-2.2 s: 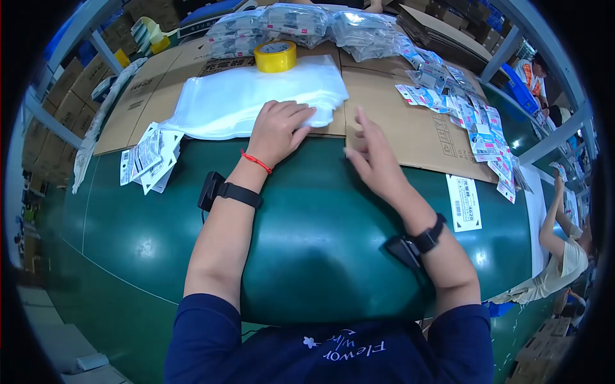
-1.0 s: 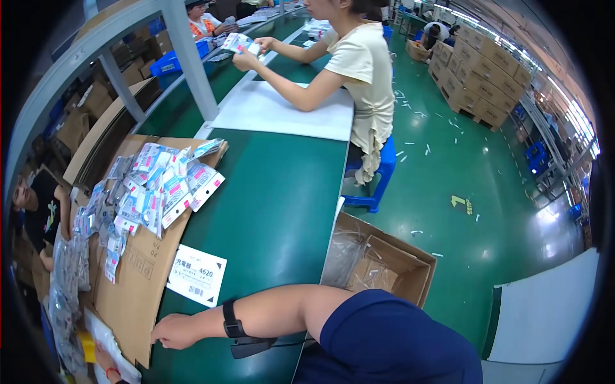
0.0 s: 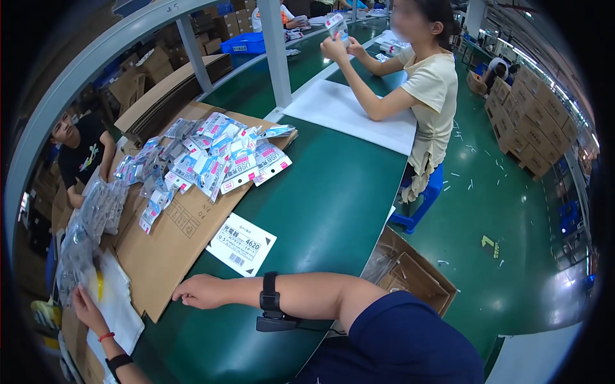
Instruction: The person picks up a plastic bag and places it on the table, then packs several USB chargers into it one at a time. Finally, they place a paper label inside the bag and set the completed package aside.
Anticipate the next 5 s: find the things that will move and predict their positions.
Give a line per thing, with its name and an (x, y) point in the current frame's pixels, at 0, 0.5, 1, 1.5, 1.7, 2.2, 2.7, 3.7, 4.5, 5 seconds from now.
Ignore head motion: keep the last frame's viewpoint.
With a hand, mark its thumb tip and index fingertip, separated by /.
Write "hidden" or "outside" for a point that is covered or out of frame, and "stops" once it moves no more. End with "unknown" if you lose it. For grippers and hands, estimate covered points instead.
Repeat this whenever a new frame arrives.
clear plastic bag: hidden (178, 327) (190, 336) (193, 340) stops
first bunch of USB charger packets: hidden hidden hidden hidden hidden (209, 215) (209, 221) (164, 285) stops
left hand: (82, 290)/(81, 286) (199, 326)/(189, 322) (195, 341)/(179, 326) (228, 314)/(213, 290) (232, 315)/(217, 293) (231, 315)/(215, 293) (225, 312)/(212, 292) (158, 297)/(162, 287) (149, 298)/(154, 289) (151, 299)/(156, 289)
right hand: (186, 302)/(177, 298) (185, 254)/(183, 258) (204, 266)/(195, 242) (206, 171)/(208, 141) (234, 137)/(248, 129) (177, 196)/(190, 179) (223, 214)/(213, 193) (168, 259)/(158, 251) (165, 263)/(160, 254) (146, 266)/(132, 243)

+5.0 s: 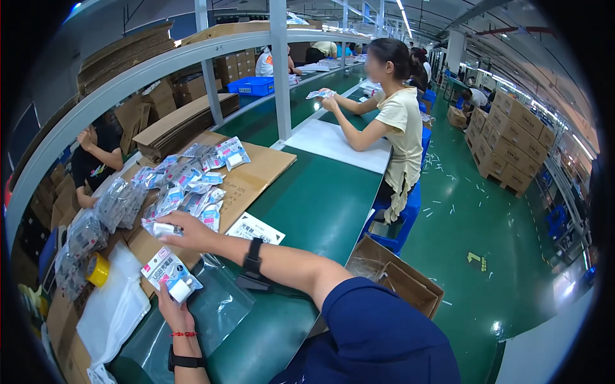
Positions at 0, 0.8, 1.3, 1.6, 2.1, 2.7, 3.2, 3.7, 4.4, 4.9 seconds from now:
first bunch of USB charger packets: (171, 275) (184, 270) (188, 263) (186, 240) (196, 290) (205, 290) (205, 284) (203, 284) (204, 285) (245, 259)
USB charger packet: hidden (195, 229) (195, 229) (195, 229) (195, 229) (195, 229) (175, 237) (177, 235) hidden hidden
left hand: (158, 283)/(164, 276) (179, 275)/(189, 270) (185, 275)/(189, 268) (174, 275)/(184, 268) (181, 279)/(195, 271) (187, 279)/(186, 269) (189, 275)/(188, 266) (180, 274)/(183, 264) (179, 272)/(180, 262) (205, 280)/(200, 280)
right hand: (166, 242)/(156, 219) (200, 277)/(177, 267) (193, 259)/(191, 258) (200, 249)/(193, 243) (218, 289)/(197, 293) (206, 239)/(195, 233) (203, 228)/(188, 224) (198, 243)/(184, 224) (204, 269)/(200, 263) (236, 250)/(236, 247)

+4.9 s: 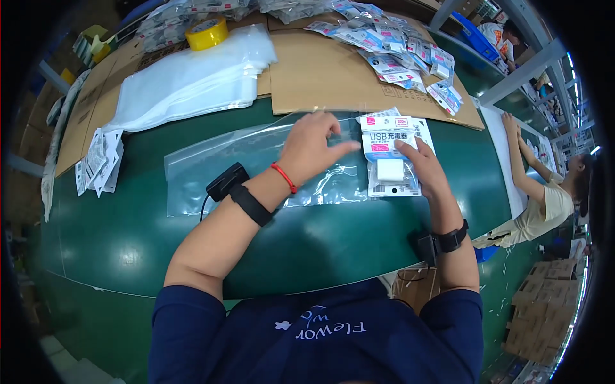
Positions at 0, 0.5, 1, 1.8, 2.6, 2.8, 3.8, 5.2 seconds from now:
clear plastic bag: (267, 165) (273, 167) (302, 188) (292, 171) (295, 194) (297, 189) (314, 195) (305, 174)
first bunch of USB charger packets: (392, 156) (386, 174) (380, 221) (363, 182) (318, 187) (319, 181) (250, 161) (242, 150)
left hand: (344, 135)/(335, 129) (352, 147)/(348, 142) (384, 203)/(387, 197) (375, 251)/(380, 248) (394, 236)/(415, 214) (393, 228)/(416, 205) (317, 182)/(310, 140) (293, 190)/(280, 155)
right hand: (397, 143)/(392, 137) (388, 160)/(382, 151) (368, 201)/(356, 188) (370, 171)/(358, 166) (343, 185)/(339, 157) (341, 180)/(338, 154) (312, 174)/(306, 160) (351, 183)/(336, 165)

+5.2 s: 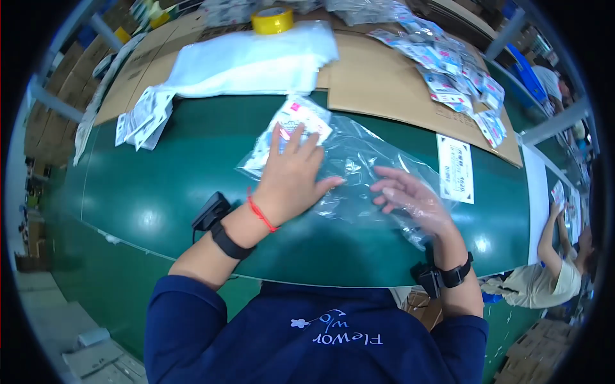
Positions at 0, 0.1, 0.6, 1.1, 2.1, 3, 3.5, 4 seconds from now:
clear plastic bag: (344, 173) (347, 172) (352, 183) stops
second bunch of USB charger packets: hidden hidden (450, 90) (428, 88) (367, 127) (427, 213) (423, 195) (420, 191)
left hand: (330, 185)/(323, 149) (329, 177)/(321, 136) (367, 196)/(379, 150) (388, 209)/(400, 174) (360, 128)/(379, 126) (400, 194)/(411, 197) (401, 193)/(401, 159) (402, 196)/(399, 171)
right hand: (386, 189)/(375, 170) (398, 203)/(386, 186) (464, 140)/(458, 131) (431, 118)/(439, 97) (395, 193)/(376, 160) (467, 213)/(475, 169) (459, 190)/(454, 161) (440, 178)/(439, 148)

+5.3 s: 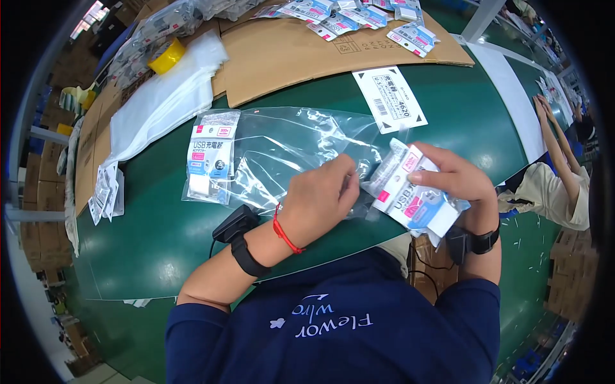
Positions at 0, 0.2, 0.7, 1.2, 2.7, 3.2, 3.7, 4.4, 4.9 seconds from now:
clear plastic bag: (283, 158) (281, 163) (277, 168) (271, 168) (282, 177) (276, 174) (268, 170) (301, 181) (281, 171)
first bunch of USB charger packets: (211, 156) (211, 156) (211, 156) (211, 156) (198, 175) (194, 175) (188, 170) (189, 156) (190, 149)
second bunch of USB charger packets: (415, 192) (403, 180) (399, 179) (366, 178) (242, 142) (236, 140) (228, 134) (251, 133) (194, 142)
left hand: (356, 183)/(350, 178) (363, 190)/(361, 185) (363, 197)/(358, 190) (374, 210)/(369, 205) (401, 280)/(395, 274) (388, 273)/(387, 265) (383, 279)/(383, 270) (260, 147)/(256, 113) (274, 163)/(266, 117)
right hand: (412, 169)/(400, 149) (394, 165)/(384, 149) (396, 152)/(385, 142) (355, 167)/(346, 151) (268, 138)/(266, 139) (245, 140)/(239, 139) (229, 137)/(226, 145) (289, 151)/(283, 143) (388, 186)/(374, 186)

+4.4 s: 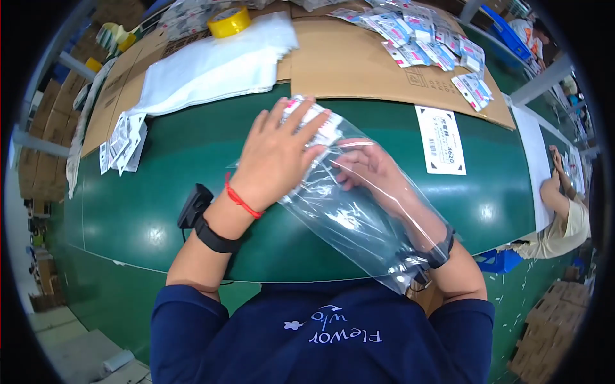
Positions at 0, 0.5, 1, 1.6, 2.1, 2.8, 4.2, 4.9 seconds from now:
clear plastic bag: (341, 192) (327, 177) (321, 171) stops
second bunch of USB charger packets: (306, 130) (247, 120) (249, 125) stops
third bunch of USB charger packets: (473, 91) (473, 91) (473, 90) (319, 111) (338, 130) (353, 139) (393, 149) (362, 182)
USB charger packet: hidden hidden (438, 55) (438, 55) (434, 65) (419, 76) hidden hidden
USB charger packet: (406, 54) (406, 54) (406, 54) (406, 54) (392, 56) (367, 55) stops
left hand: (318, 148)/(326, 115) (330, 169)/(338, 123) (376, 237)/(399, 202) (348, 151)/(346, 124) (347, 161)/(349, 141) (339, 143)/(348, 130) (354, 150)/(364, 129) (360, 165)/(364, 133)
right hand: (347, 162)/(339, 152) (422, 220)/(407, 216) (474, 98)/(479, 92) (361, 114)/(353, 110) (399, 69)/(406, 59) (437, 108)/(422, 81) (411, 174)/(400, 149) (419, 61)/(393, 44)

